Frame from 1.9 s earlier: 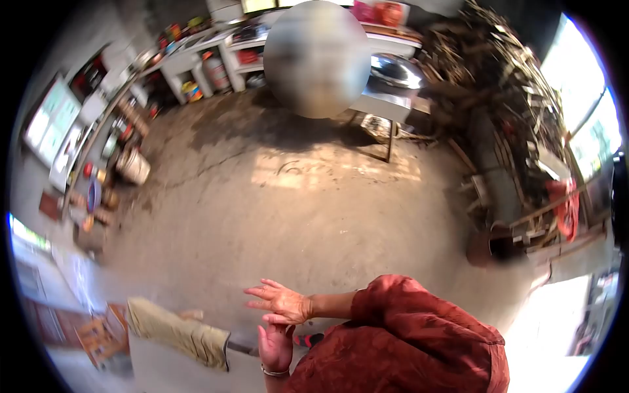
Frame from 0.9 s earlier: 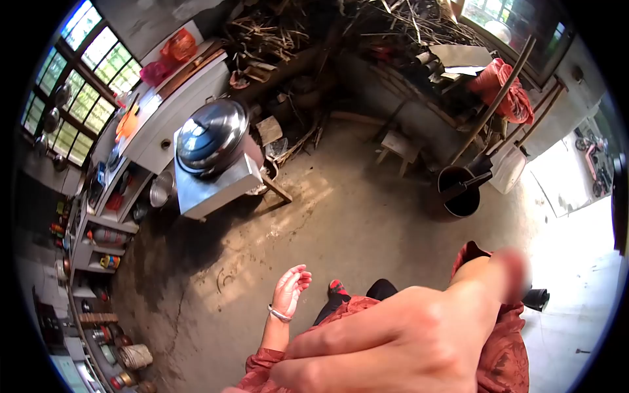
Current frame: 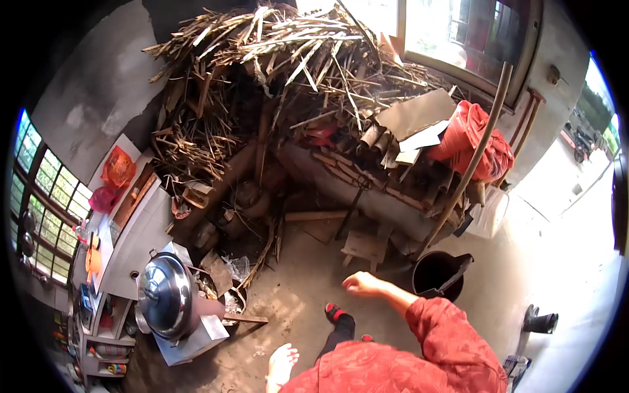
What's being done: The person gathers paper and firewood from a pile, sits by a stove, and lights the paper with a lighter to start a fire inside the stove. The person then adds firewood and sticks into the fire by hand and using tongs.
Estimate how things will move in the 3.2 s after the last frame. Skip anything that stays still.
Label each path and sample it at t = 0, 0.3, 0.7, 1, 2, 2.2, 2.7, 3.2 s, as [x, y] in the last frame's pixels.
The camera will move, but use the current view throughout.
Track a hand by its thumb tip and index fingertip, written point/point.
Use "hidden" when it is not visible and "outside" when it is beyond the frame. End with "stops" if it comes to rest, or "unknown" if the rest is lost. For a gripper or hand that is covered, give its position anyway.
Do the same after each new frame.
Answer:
white printed paper sheet: [423, 138] [423, 138] [423, 138] [423, 138] [337, 117] [296, 148] [237, 174] [214, 208]
left hand: [286, 351]/[290, 346] [269, 308]/[273, 305] [272, 313]/[276, 312] [285, 301]/[288, 301] [307, 208]/[291, 209] [308, 180]/[278, 171] [242, 204]/[236, 201] [214, 237]/[218, 238]
right hand: [350, 289]/[345, 283] [377, 239]/[376, 239] [418, 171]/[422, 173] [422, 151]/[424, 156] [342, 130]/[341, 132] [301, 154]/[303, 155] [237, 181]/[238, 180] [214, 211]/[216, 212]

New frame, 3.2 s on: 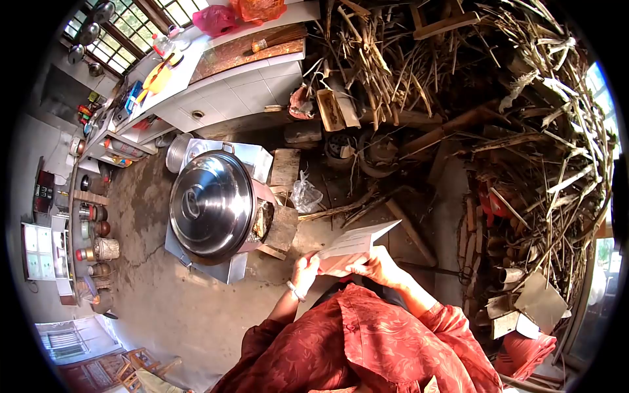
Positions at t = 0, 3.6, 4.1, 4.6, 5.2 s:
white printed paper sheet: [352, 248] hidden hidden hidden [326, 224]

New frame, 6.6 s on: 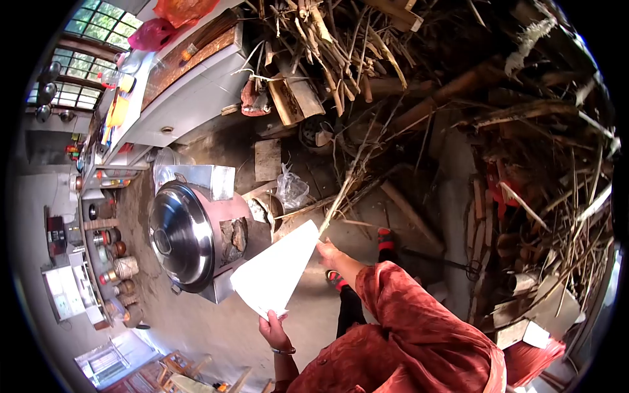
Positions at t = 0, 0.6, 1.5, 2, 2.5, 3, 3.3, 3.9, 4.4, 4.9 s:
white printed paper sheet: [277, 271] [284, 262] [299, 247] [302, 244] [304, 241] [310, 241] [311, 240] [329, 247] [328, 275] [326, 275]
bunch of thin long twigs: [346, 187] [335, 213] stops
bunch of thick pale sticks: hidden hidden hidden [587, 232] [587, 249] [581, 265] hidden hidden [479, 246] [393, 211]
left hand: [269, 312]/[272, 305] [258, 316]/[262, 314] [287, 279]/[288, 279] [300, 273]/[301, 273] [304, 269]/[305, 269] [306, 265]/[307, 265] [305, 261]/[305, 261] [295, 286]/[294, 281] [291, 311]/[292, 308] [299, 295]/[300, 297]
right hand: [311, 238]/[319, 240] [339, 257]/[304, 253] [493, 279]/[504, 272] [579, 254]/[582, 255] [568, 277]/[570, 274] [550, 310]/[544, 309] unknown

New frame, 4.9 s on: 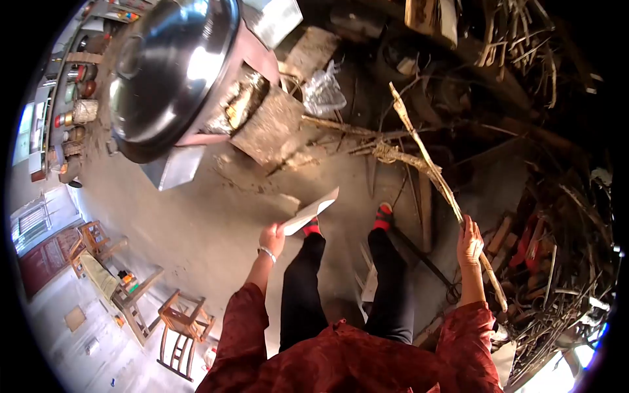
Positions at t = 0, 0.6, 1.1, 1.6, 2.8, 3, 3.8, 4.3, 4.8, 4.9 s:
white printed paper sheet: [310, 211] [318, 230] [319, 211] [314, 181] [338, 208] stops
bunch of thick pale sticks: [442, 192] [376, 164] [376, 164] [376, 164] [382, 169] [398, 169] [367, 201] [329, 198] [339, 210] [336, 211]
left hand: [280, 225]/[279, 229] [305, 224]/[305, 219] [301, 203]/[304, 202] [302, 184]/[298, 184] [315, 211]/[315, 199] [317, 210]/[318, 196] [319, 207]/[317, 196] [314, 195]/[309, 185] [342, 207]/[345, 200] [341, 207]/[342, 202]
right hand: [465, 228]/[469, 214] [357, 239]/[356, 238] [361, 280]/[362, 281] [325, 230]/[325, 230] [379, 173]/[381, 167] [389, 169]/[390, 165] [362, 198]/[365, 197] [344, 209]/[350, 207] [338, 196]/[343, 189] [339, 199]/[341, 182]

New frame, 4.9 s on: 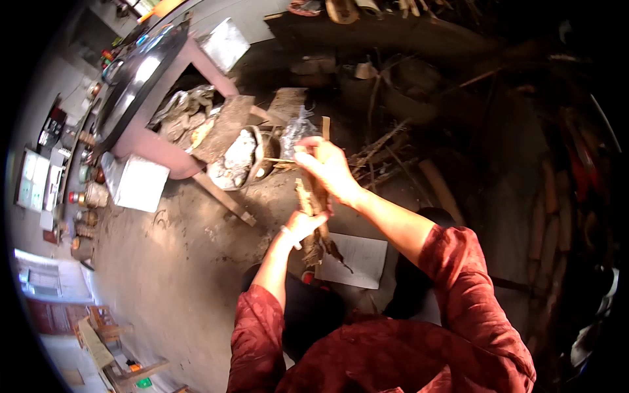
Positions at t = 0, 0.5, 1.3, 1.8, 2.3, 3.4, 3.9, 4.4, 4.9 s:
bunch of thick pale sticks: [314, 204] [265, 199] [248, 198] [245, 192] [229, 183] [223, 190] [221, 187] [230, 177] [230, 186]
long black metal tongs: hidden [493, 282] [513, 247] [364, 136] [318, 121] [298, 114] [294, 102] [313, 106] [289, 114]
small flat brown board: [287, 103] [287, 103] [287, 103] [287, 103] [287, 103] [287, 103] [260, 95] [263, 88] [263, 88]
left hand: [328, 212]/[330, 208] [277, 198]/[274, 190] [260, 199]/[253, 198] [260, 191]/[256, 193] [251, 190]/[249, 188] [246, 195]/[241, 191] [247, 193]/[238, 186] [255, 190]/[246, 182] [252, 194]/[248, 191]
right hand: [297, 156]/[301, 146] [501, 257]/[505, 248] [538, 275]/[545, 272] [403, 153]/[403, 169] [323, 125]/[324, 133] [305, 127]/[310, 135] [303, 121]/[306, 126] [322, 112]/[326, 125] [292, 132]/[304, 137]

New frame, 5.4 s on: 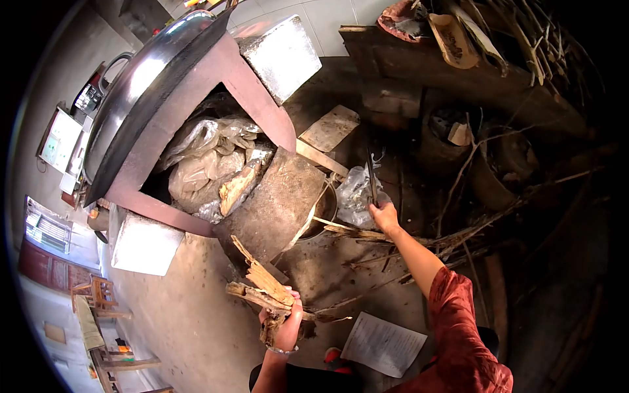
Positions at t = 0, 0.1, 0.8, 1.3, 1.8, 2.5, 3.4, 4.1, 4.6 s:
bunch of thick pale sticks: [265, 290] [266, 290] [278, 288] [295, 271] [324, 286] [274, 299] [294, 328] [284, 302] [254, 295]
long black metal tongs: [372, 184] [373, 179] [361, 178] [408, 161] [545, 205] [575, 341] [545, 357] [542, 354] [548, 350]
small flat brown board: [329, 129] [329, 129] [327, 129] [356, 109] [484, 108] [471, 119] stops
left hand: [296, 301]/[289, 289] [295, 302]/[289, 289] [307, 298]/[302, 290] [318, 297]/[309, 291] [337, 313]/[327, 296] [291, 318]/[283, 310] [306, 343]/[295, 330] [285, 320]/[273, 307] [267, 314]/[256, 305]
right hand: [369, 204]/[374, 210] [371, 198]/[378, 207] [365, 201]/[368, 206] [429, 213]/[431, 221] [540, 242]/[531, 243] unknown

